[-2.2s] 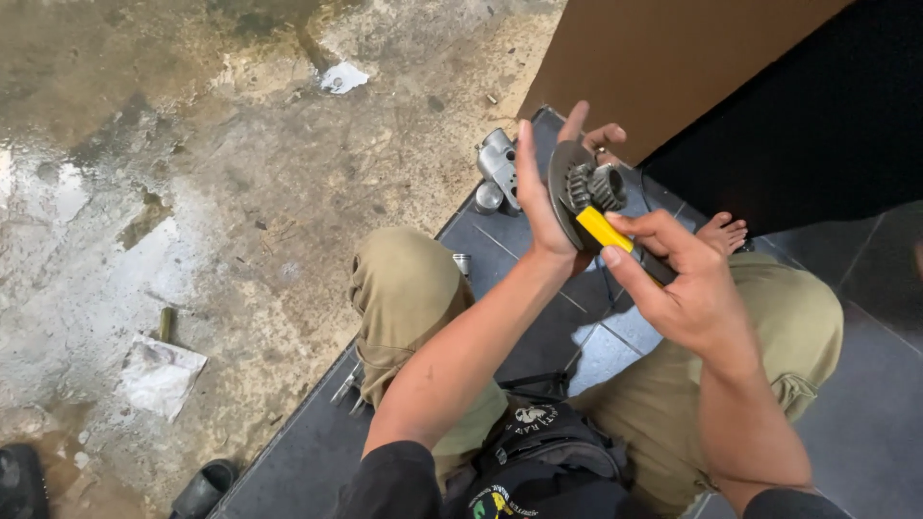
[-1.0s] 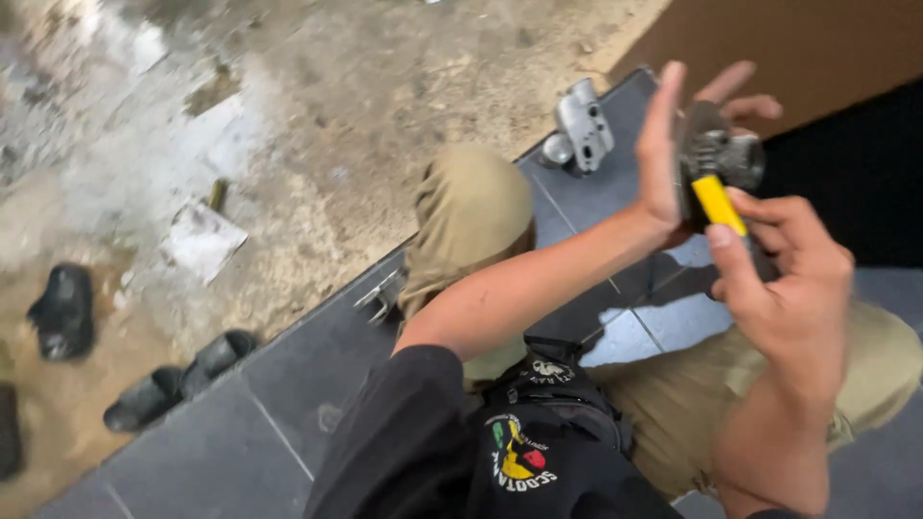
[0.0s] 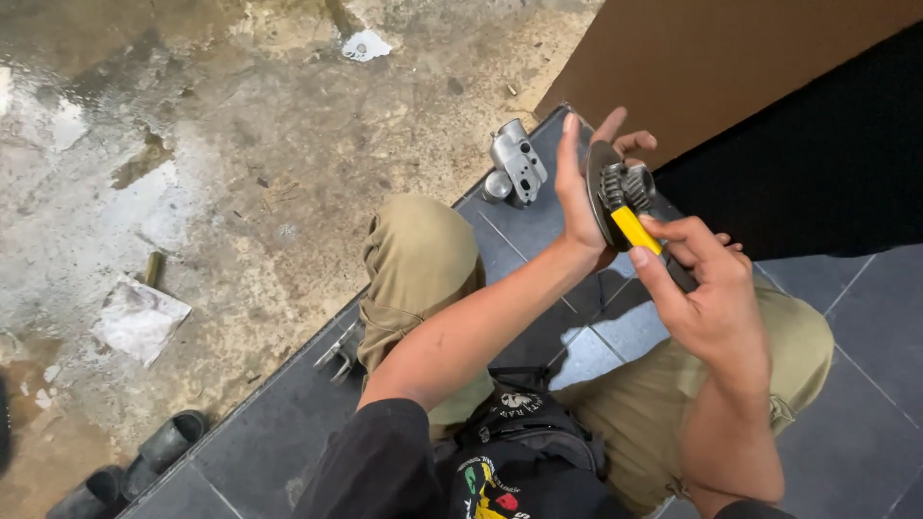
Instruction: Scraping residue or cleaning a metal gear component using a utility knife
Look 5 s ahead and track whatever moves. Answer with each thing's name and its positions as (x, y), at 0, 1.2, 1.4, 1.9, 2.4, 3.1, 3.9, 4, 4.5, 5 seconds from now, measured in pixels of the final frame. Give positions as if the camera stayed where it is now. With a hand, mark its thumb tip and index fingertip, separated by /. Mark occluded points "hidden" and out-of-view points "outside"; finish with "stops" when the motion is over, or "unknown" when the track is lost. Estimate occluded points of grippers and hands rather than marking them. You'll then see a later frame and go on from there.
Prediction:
left hand: (566, 126)/(625, 107) (560, 134)/(626, 118) (549, 127)/(621, 105) (547, 130)/(629, 113) (553, 128)/(632, 118) (554, 130)/(627, 121) (552, 127)/(632, 119) (556, 128)/(640, 122) (550, 128)/(638, 116) (543, 111)/(654, 97)

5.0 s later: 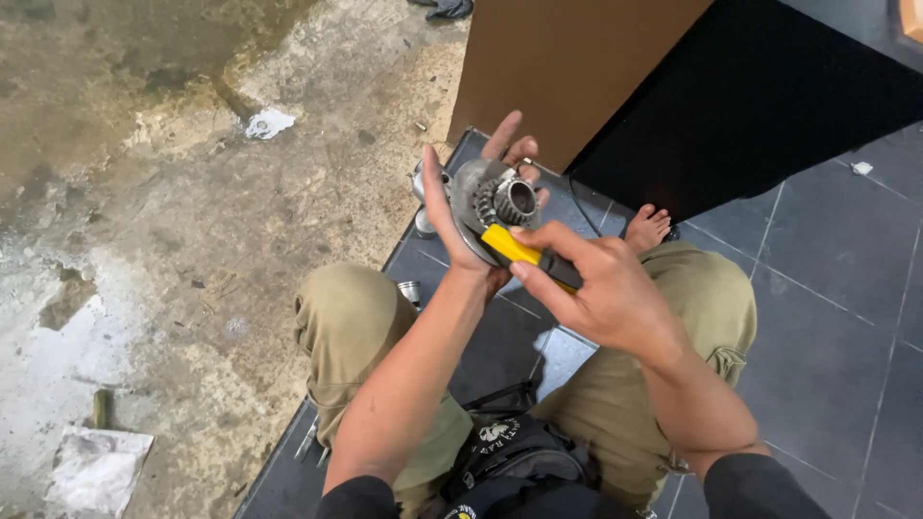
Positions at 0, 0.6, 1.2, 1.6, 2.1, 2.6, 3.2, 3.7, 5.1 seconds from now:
metal gear with round disc: (490, 205) (497, 206) (490, 204) (490, 204) (481, 201) (479, 181) (480, 183) (477, 190) (481, 198)
yellow and black utility knife: (529, 255) (532, 255) (537, 260) (542, 259) (538, 262) (540, 247) (528, 233) (528, 237) (534, 249)
left hand: (417, 152)/(516, 114) (424, 152)/(525, 123) (419, 145)/(517, 117) (432, 142)/(523, 122) (418, 136)/(513, 116) (410, 107)/(522, 89) (413, 112)/(519, 92) (412, 122)/(511, 102) (408, 134)/(512, 108)
right hand: (521, 270)/(522, 251) (522, 262)/(522, 248) (523, 267)/(526, 252) (531, 263)/(530, 252) (526, 269)/(527, 255) (525, 263)/(525, 241) (513, 250)/(519, 227) (517, 248)/(518, 235) (528, 258)/(524, 246)

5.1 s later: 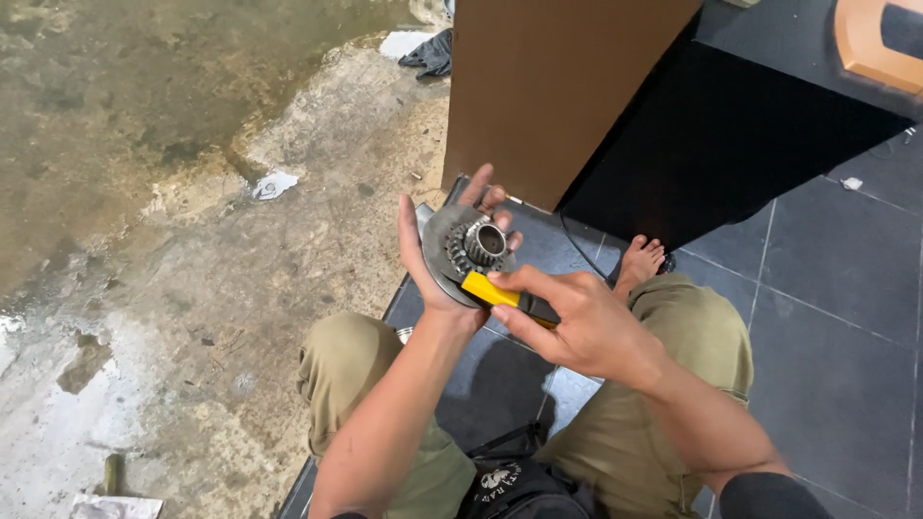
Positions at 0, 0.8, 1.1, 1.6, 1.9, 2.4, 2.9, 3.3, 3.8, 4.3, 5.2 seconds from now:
yellow and black utility knife: (511, 300) (514, 301) (514, 299) (518, 300) (521, 301) (522, 302) (520, 304) (528, 310) (530, 310) (531, 304) (538, 315)
right hand: (504, 309)/(501, 298) (508, 313)/(512, 303) (508, 309)/(507, 302) (515, 313)/(517, 306) (514, 313)/(517, 309) (513, 314)/(512, 307) (518, 319)/(513, 306) (527, 324)/(519, 312) (526, 325)/(523, 313) (522, 318)/(524, 311) (531, 329)/(528, 303)

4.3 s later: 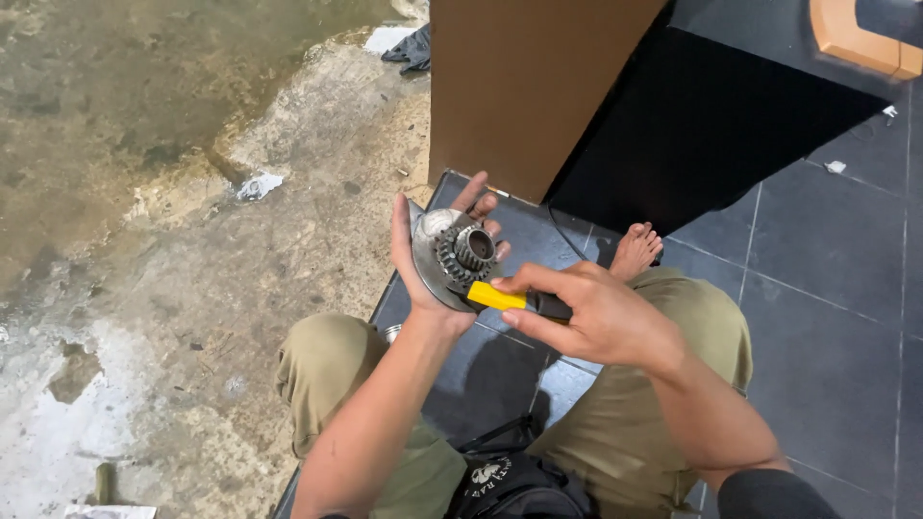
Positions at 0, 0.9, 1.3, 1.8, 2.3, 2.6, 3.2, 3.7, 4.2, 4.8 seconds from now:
metal gear with round disc: (456, 255) (442, 253) (421, 256) (422, 263) (416, 271) stops
yellow and black utility knife: (518, 301) (527, 311) (529, 302) (534, 297) (536, 303) (534, 303) (537, 300) (537, 300) (530, 317) (525, 316)
left hand: (391, 198)/(483, 176) (363, 201)/(454, 161) (348, 204)/(406, 204) (347, 204)/(394, 237) (340, 203)/(390, 246) (337, 203)/(389, 245) (336, 204)/(389, 246) (334, 207)/(389, 247) (332, 209)/(387, 248) (329, 215)/(385, 249)
right hand: (509, 316)/(512, 309) (520, 326)/(516, 300) (528, 317)/(526, 290) (526, 309)/(530, 284) (531, 316)/(537, 295) (528, 316)/(535, 294) (529, 314)/(532, 287) (530, 310)/(534, 287) (524, 330)/(526, 301) (518, 327)/(522, 303)

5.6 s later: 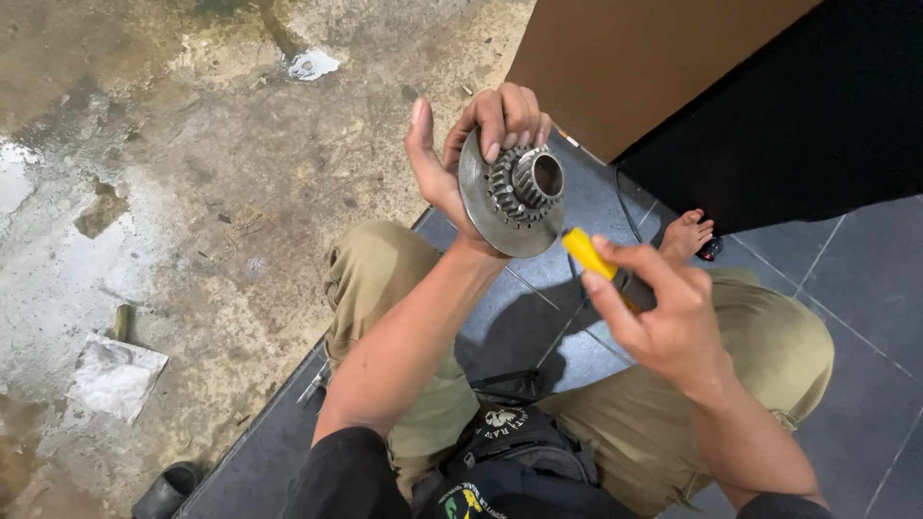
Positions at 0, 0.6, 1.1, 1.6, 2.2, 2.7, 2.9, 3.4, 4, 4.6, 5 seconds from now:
yellow and black utility knife: (606, 270) (605, 260) (605, 259) (594, 272) (602, 252) (596, 276) (589, 281) (598, 265) (598, 278) (588, 278) (599, 261)
right hand: (596, 278)/(604, 249) (596, 271)/(606, 243) (596, 270)/(607, 242) (584, 282)/(588, 256) (592, 262)/(602, 242) (583, 286)/(592, 269) (579, 297)/(590, 266) (587, 278)/(597, 262) (584, 290)/(594, 271) (581, 289)/(593, 260) (590, 270)/(595, 249)

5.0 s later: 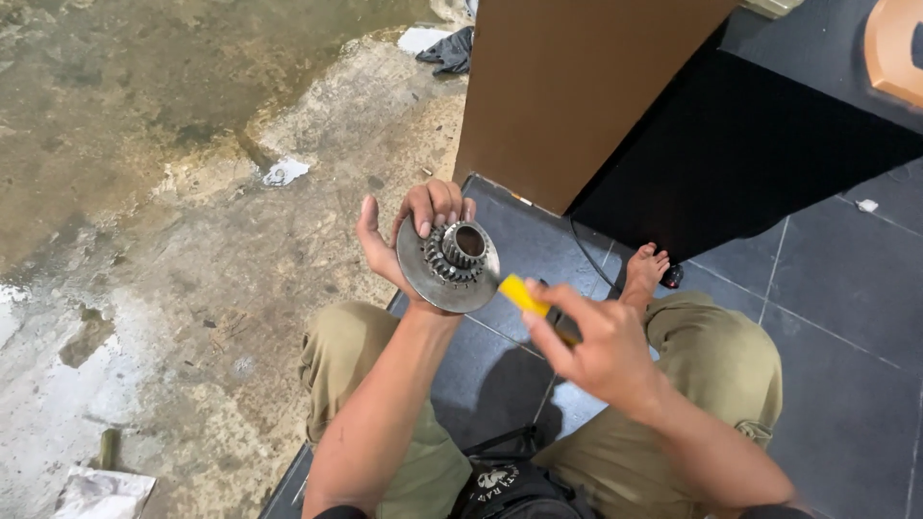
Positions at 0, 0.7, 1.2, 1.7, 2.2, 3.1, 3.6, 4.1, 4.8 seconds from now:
yellow and black utility knife: (539, 307) (533, 322) (541, 305) (541, 316) (534, 332) (540, 328) (534, 338) (535, 330) (536, 329)
right hand: (534, 317)/(534, 297) (524, 335)/(528, 321) (534, 317)/(538, 295) (529, 329)/(535, 306) (519, 344)/(523, 327) (533, 341)/(534, 317) (528, 354)/(531, 323) (521, 345)/(526, 328) (517, 337)/(524, 324)

